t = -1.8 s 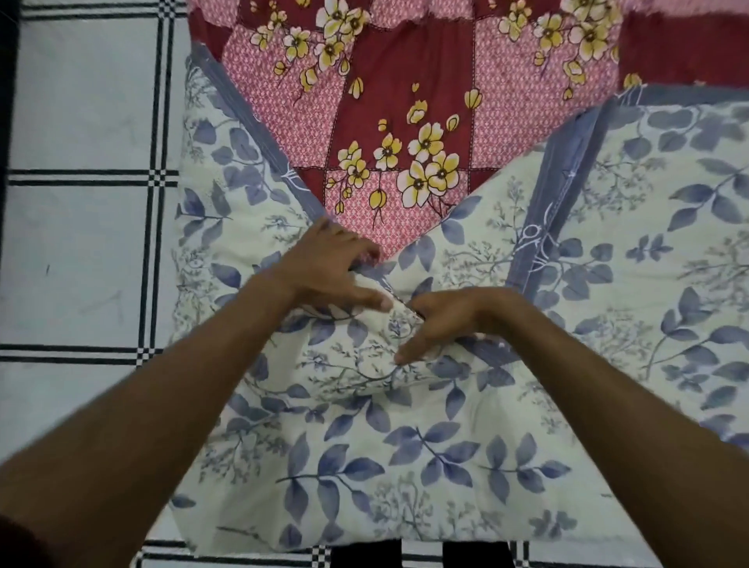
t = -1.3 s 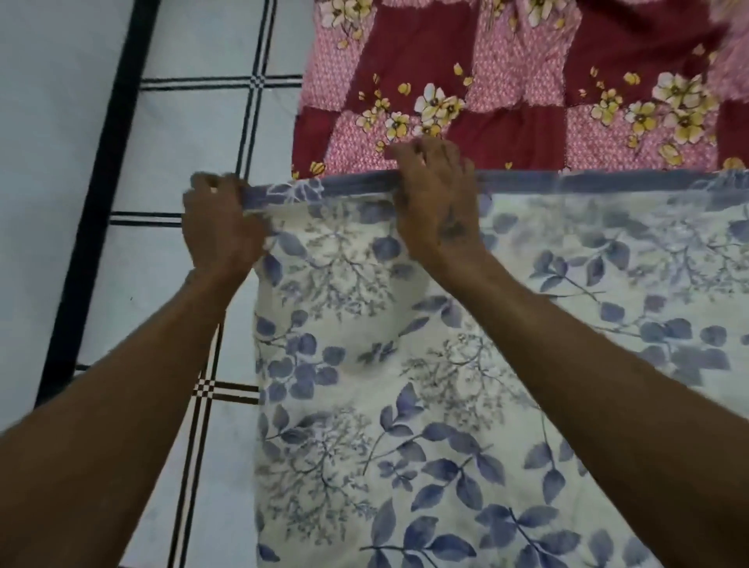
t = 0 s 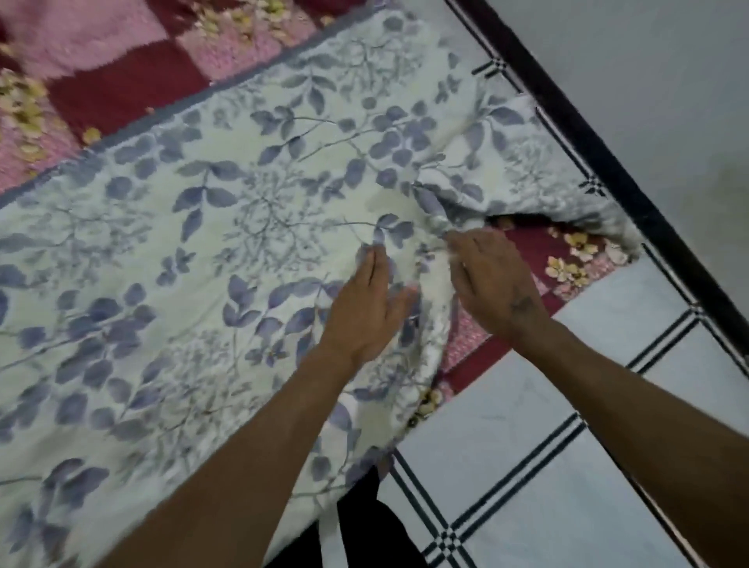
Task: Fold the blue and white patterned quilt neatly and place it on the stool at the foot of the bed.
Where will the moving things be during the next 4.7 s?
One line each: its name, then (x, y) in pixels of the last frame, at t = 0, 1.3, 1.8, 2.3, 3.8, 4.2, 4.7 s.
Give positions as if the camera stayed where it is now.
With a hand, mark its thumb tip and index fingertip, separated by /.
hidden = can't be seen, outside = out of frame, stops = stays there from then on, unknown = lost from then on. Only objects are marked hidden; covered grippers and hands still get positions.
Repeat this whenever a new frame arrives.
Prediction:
blue and white leaf-patterned quilt: (222, 281) (390, 208) (345, 233) (230, 318) outside outside outside
left hand: (415, 286)/(380, 243) (584, 217)/(569, 236) (448, 258)/(413, 237) (252, 448)/(202, 438) outside outside outside
right hand: (457, 256)/(451, 234) (624, 249)/(610, 241) (506, 190)/(500, 159) (325, 278)/(326, 241) outside outside outside

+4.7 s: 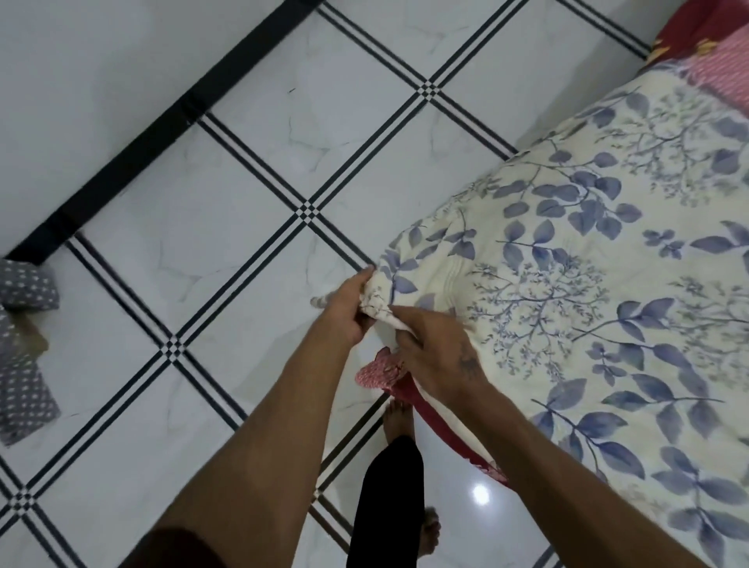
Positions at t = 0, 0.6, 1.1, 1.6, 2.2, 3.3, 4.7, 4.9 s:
blue and white leaf-patterned quilt: (609, 305) outside outside outside outside outside outside outside
left hand: (375, 269)/(384, 281) outside outside outside outside outside outside outside
right hand: (402, 328)/(382, 317) outside outside outside outside outside outside outside

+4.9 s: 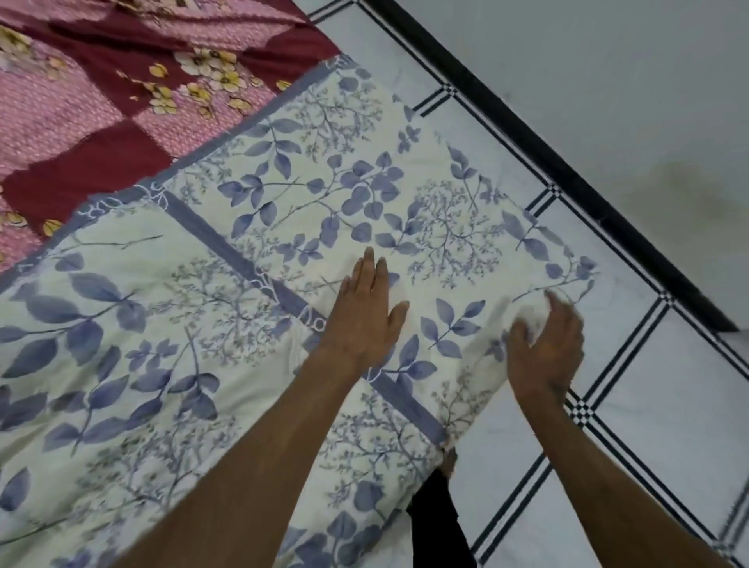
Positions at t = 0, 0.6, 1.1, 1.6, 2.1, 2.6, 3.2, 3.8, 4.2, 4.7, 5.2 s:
blue and white leaf-patterned quilt: (281, 310) (413, 244) (412, 210) (465, 202) (469, 193) (407, 256) (209, 460) outside (113, 559) (103, 525) outside
left hand: (401, 298)/(378, 255) (559, 242)/(535, 213) (544, 220)/(533, 233) (614, 221)/(574, 188) (613, 191)/(608, 193) (507, 168)/(488, 159) outside outside outside outside outside
right hand: (520, 324)/(548, 299) (612, 261)/(580, 271) (557, 253)/(559, 262) (585, 214)/(580, 205) (587, 181)/(577, 194) (519, 105)/(508, 86) outside outside (37, 507)/outside outside outside

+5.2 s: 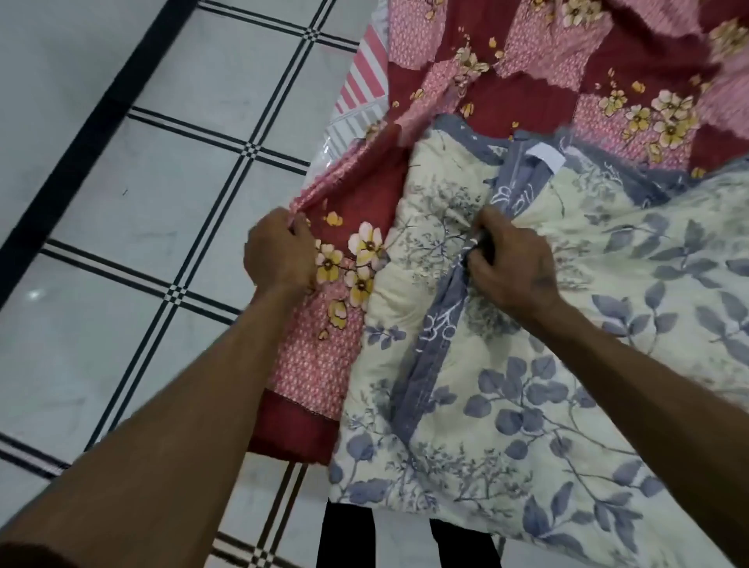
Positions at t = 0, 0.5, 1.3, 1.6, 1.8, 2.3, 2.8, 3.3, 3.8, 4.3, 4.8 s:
blue and white leaf-patterned quilt: (556, 340) (528, 320) (597, 336) (601, 343) (611, 341) (631, 362) (678, 374) outside outside outside outside
left hand: (292, 211)/(292, 229) (340, 228)/(347, 239) (402, 188)/(385, 199) (413, 296)/(384, 276) (394, 344)/(375, 329) (369, 420)/(343, 414) (450, 402)/(406, 335) outside outside outside outside
right hand: (476, 247)/(479, 232) (401, 299)/(406, 283) (500, 321)/(510, 288) (478, 345)/(487, 307) (434, 411)/(447, 352) (442, 410)/(443, 376) (502, 355)/(481, 356) (676, 196)/(703, 179) outside outside outside

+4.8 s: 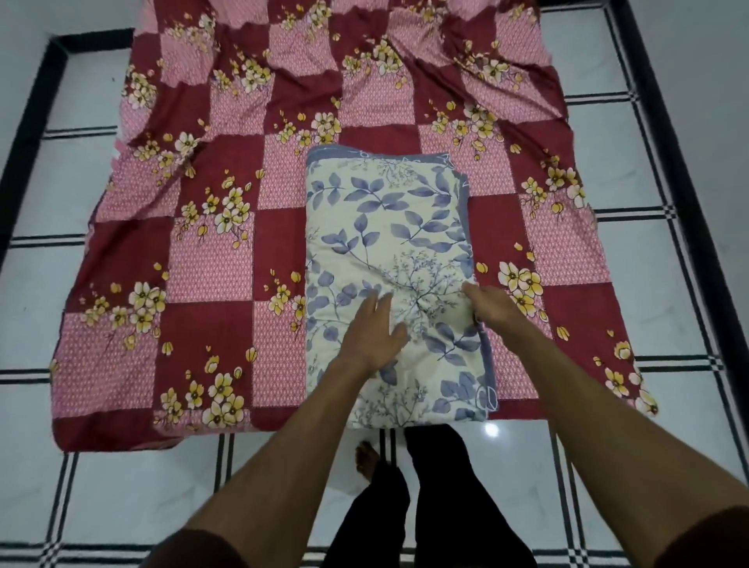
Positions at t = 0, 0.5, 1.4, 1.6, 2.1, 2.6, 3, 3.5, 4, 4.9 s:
left hand: (403, 320)/(387, 290) (400, 226)/(376, 206) (395, 231)/(380, 213) (398, 229)/(387, 212) (417, 222)/(404, 205) (416, 228)/(401, 210) (417, 230)/(401, 208) (433, 280)/(420, 253) (413, 437)/(407, 379) (418, 419)/(368, 349)
right hand: (464, 284)/(461, 301) (425, 205)/(433, 214) (436, 173)/(446, 180) (421, 184)/(443, 172) (432, 187)/(442, 185) (441, 266)/(440, 262) (458, 315)/(459, 313) (468, 354)/(483, 350) (464, 379)/(470, 373) (467, 316)/(461, 296)

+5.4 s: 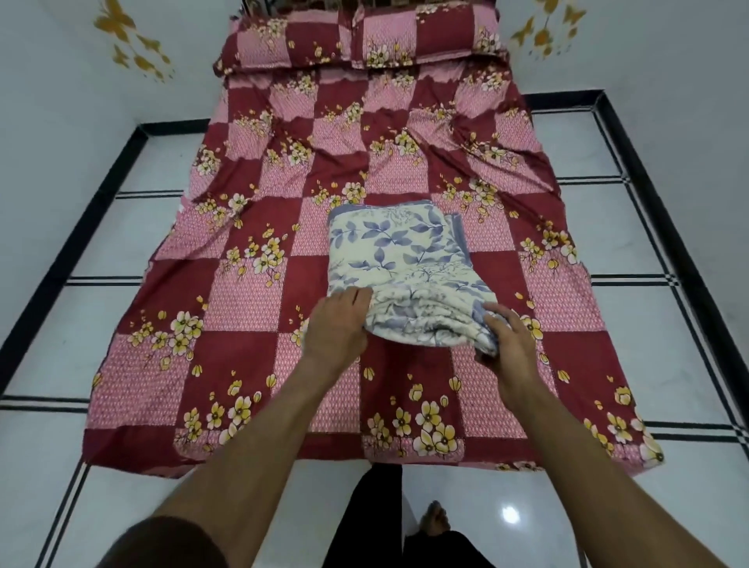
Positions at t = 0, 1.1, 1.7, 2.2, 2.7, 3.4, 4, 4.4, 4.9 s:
blue and white leaf-patterned quilt: (404, 275) (399, 247) (398, 249) (393, 235) (398, 228) (400, 237) (401, 248) stops
left hand: (355, 329)/(363, 297) (369, 205)/(366, 211) (374, 203)/(366, 214) (344, 212)/(322, 197) (343, 240)/(341, 237) (375, 234)/(365, 211) (380, 240)/(362, 221) (381, 240)/(363, 221) (367, 228)/(341, 211)
right hand: (482, 317)/(480, 307) (408, 235)/(418, 214) (410, 237)/(421, 216) (442, 230)/(470, 225) (459, 231)/(468, 234) (419, 236)/(420, 213) (398, 235)/(407, 214) stops

